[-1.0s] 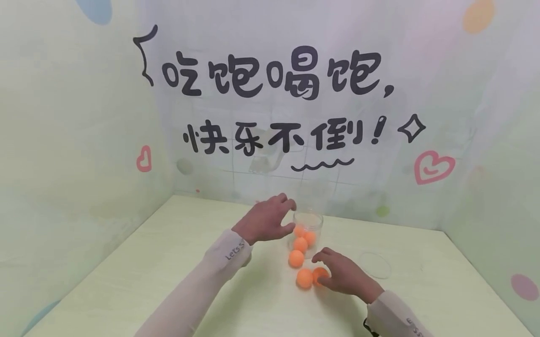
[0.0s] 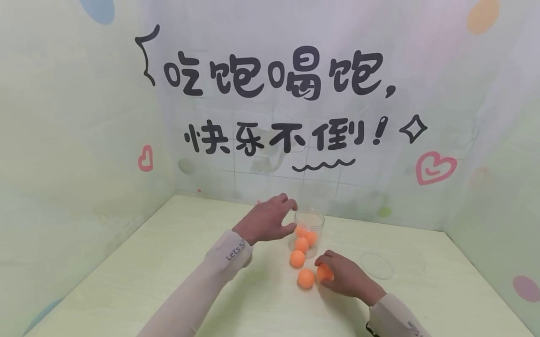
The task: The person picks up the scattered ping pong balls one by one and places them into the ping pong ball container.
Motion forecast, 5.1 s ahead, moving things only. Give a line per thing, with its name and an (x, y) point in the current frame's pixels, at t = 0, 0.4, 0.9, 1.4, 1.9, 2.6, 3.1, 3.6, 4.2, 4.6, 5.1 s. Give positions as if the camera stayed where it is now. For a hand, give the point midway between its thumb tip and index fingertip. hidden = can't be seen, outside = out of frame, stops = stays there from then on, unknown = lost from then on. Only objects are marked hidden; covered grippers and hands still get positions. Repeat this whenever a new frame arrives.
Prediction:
orange ping pong ball: (325, 273) (330, 255) (330, 223) (327, 200) (319, 200) (311, 204) hidden hidden hidden hidden hidden
right hand: (312, 273) (316, 258) (317, 225) (316, 203) (307, 201) (299, 207) (300, 209) (303, 210) (306, 211) (309, 213) (315, 221)

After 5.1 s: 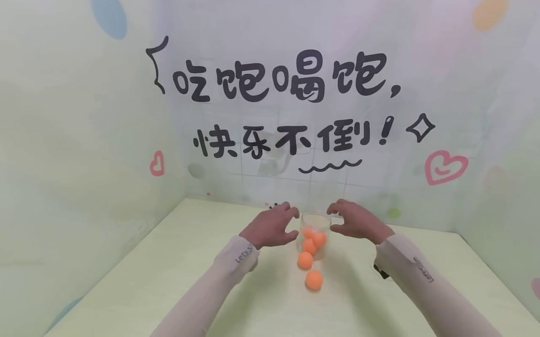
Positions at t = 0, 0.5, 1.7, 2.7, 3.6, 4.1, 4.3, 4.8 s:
orange ping pong ball: (314, 280) (314, 280) (314, 280) (317, 286) (314, 258) (315, 229) (314, 222) (312, 217)
left hand: (290, 226) (293, 231) (314, 278) (310, 287) (308, 261) (310, 231) (310, 225) (308, 219)
right hand: (322, 222) (332, 235) (337, 243) (337, 243) (336, 248) stops

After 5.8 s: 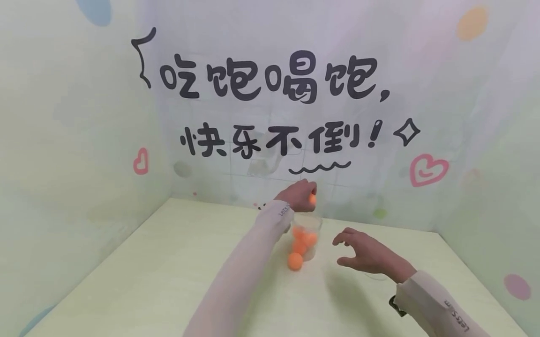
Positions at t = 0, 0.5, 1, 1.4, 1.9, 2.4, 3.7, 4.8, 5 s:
orange ping pong ball: (312, 199) (317, 200) (309, 224) stops
left hand: (304, 202) (309, 203) (310, 204) (310, 205) (305, 215) (305, 223) (289, 239) (277, 228) (276, 229)
right hand: (328, 254) (332, 254) (334, 254) (334, 254) (332, 254) (327, 253) (319, 252) (288, 262) (287, 263)

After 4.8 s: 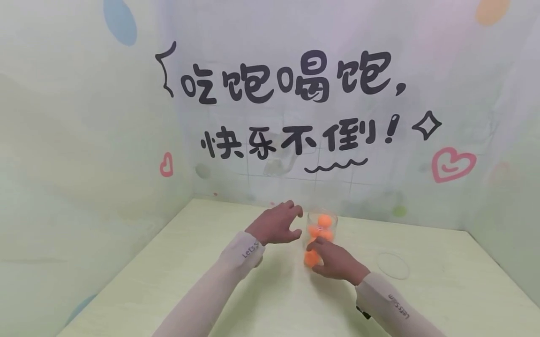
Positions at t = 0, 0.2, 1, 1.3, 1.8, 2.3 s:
orange ping pong ball: (311, 258) (311, 258) (311, 267) (316, 265) (333, 242) hidden
right hand: (305, 259) (303, 260) (301, 269) (305, 266) (320, 245) unknown

